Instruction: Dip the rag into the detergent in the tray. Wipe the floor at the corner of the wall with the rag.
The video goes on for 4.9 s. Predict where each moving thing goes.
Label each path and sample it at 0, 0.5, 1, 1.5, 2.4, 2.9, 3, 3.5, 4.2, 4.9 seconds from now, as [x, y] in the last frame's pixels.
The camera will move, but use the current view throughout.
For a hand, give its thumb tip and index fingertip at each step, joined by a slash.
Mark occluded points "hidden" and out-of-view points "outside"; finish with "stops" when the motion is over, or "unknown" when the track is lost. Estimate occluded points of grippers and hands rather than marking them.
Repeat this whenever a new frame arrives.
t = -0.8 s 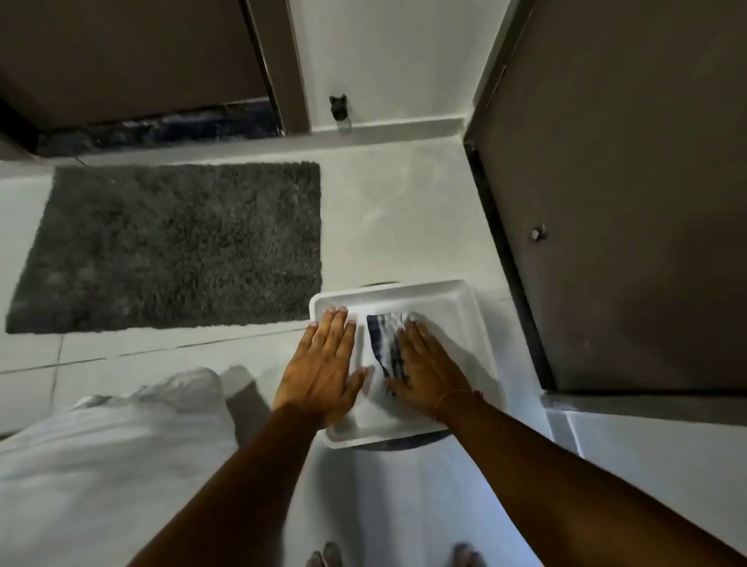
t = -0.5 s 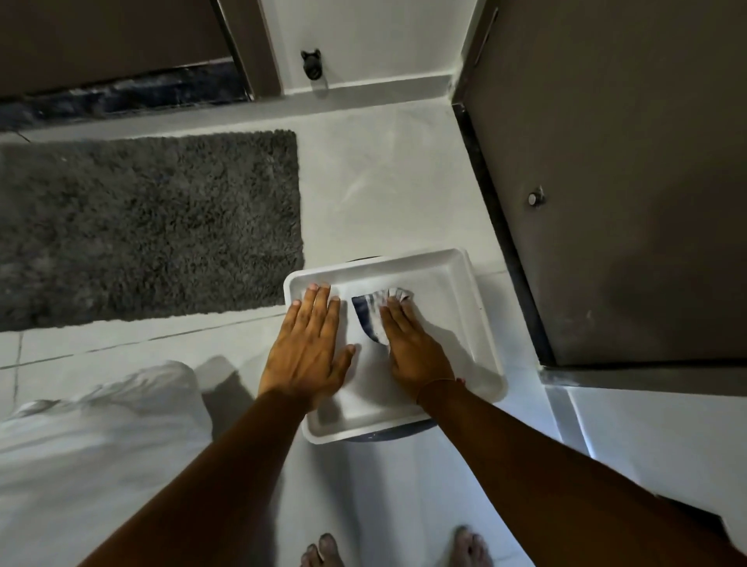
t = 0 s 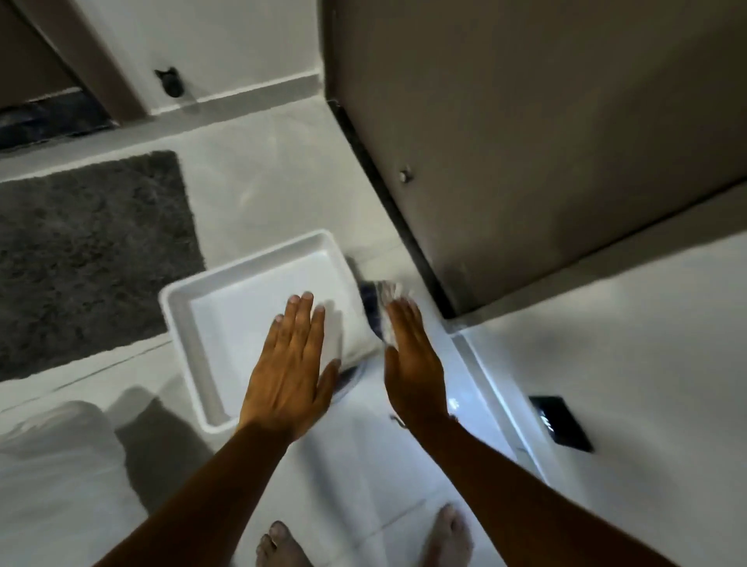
blue and white rag: [383, 304] [493, 454] [472, 401] [486, 429] [438, 340] [488, 434] [501, 456] [494, 434] [446, 354] [500, 454]
left hand: [336, 359]/[318, 306] [417, 458]/[410, 423] [415, 442]/[401, 410] [415, 414]/[397, 381] [414, 405]/[395, 369] [430, 424]/[414, 387] [431, 429]/[415, 391] [432, 429]/[415, 390] [429, 428]/[411, 388] [449, 468]/[433, 419]
right hand: [389, 338]/[397, 304] [512, 493]/[499, 462] [474, 421]/[472, 401] [485, 456]/[484, 428] [441, 359]/[441, 337] [487, 460]/[488, 433] [498, 484]/[499, 457] [486, 459]/[487, 429] [447, 374]/[448, 350] [506, 483]/[498, 453]

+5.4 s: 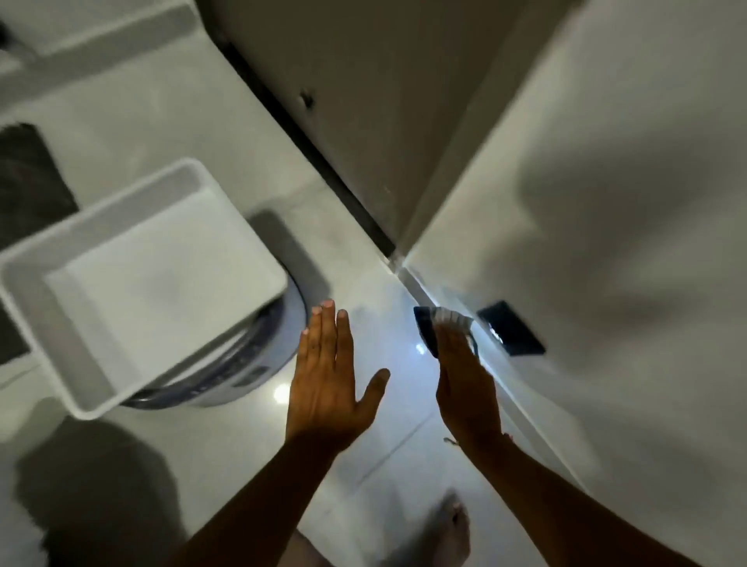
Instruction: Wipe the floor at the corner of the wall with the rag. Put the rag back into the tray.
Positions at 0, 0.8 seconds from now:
blue and white rag: [444, 327] [136, 271]
left hand: [384, 366]/[341, 310] [66, 337]/[2, 300]
right hand: [449, 362]/[445, 320] [149, 307]/[129, 266]

